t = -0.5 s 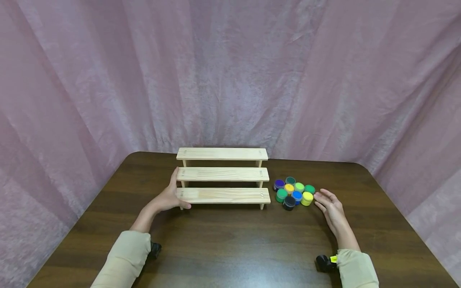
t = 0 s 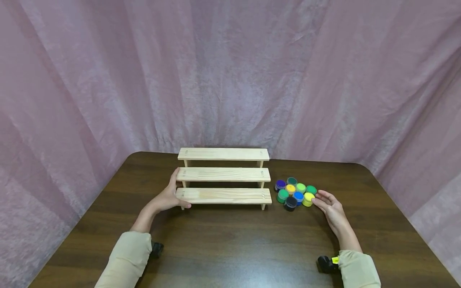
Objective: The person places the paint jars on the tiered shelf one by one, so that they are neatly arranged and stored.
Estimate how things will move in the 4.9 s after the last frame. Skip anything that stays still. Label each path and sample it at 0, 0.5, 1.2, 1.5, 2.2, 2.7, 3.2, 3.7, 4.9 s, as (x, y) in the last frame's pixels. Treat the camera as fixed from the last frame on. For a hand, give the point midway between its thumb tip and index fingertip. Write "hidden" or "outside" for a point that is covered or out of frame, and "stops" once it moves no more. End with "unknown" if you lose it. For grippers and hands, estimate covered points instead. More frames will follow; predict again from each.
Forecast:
yellow paint jar: (308, 199) (308, 199) (308, 199) (308, 200) (309, 200) (309, 200) (311, 198) (313, 198) (301, 181)
right hand: (312, 194) (312, 194) (308, 197) (307, 198) (305, 197) (306, 197) (308, 195) (309, 195) (297, 177)

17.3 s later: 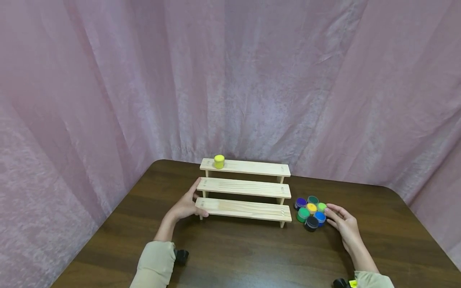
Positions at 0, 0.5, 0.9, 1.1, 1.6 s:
right hand: (321, 205) (324, 209) (319, 211) (318, 214) (315, 214)

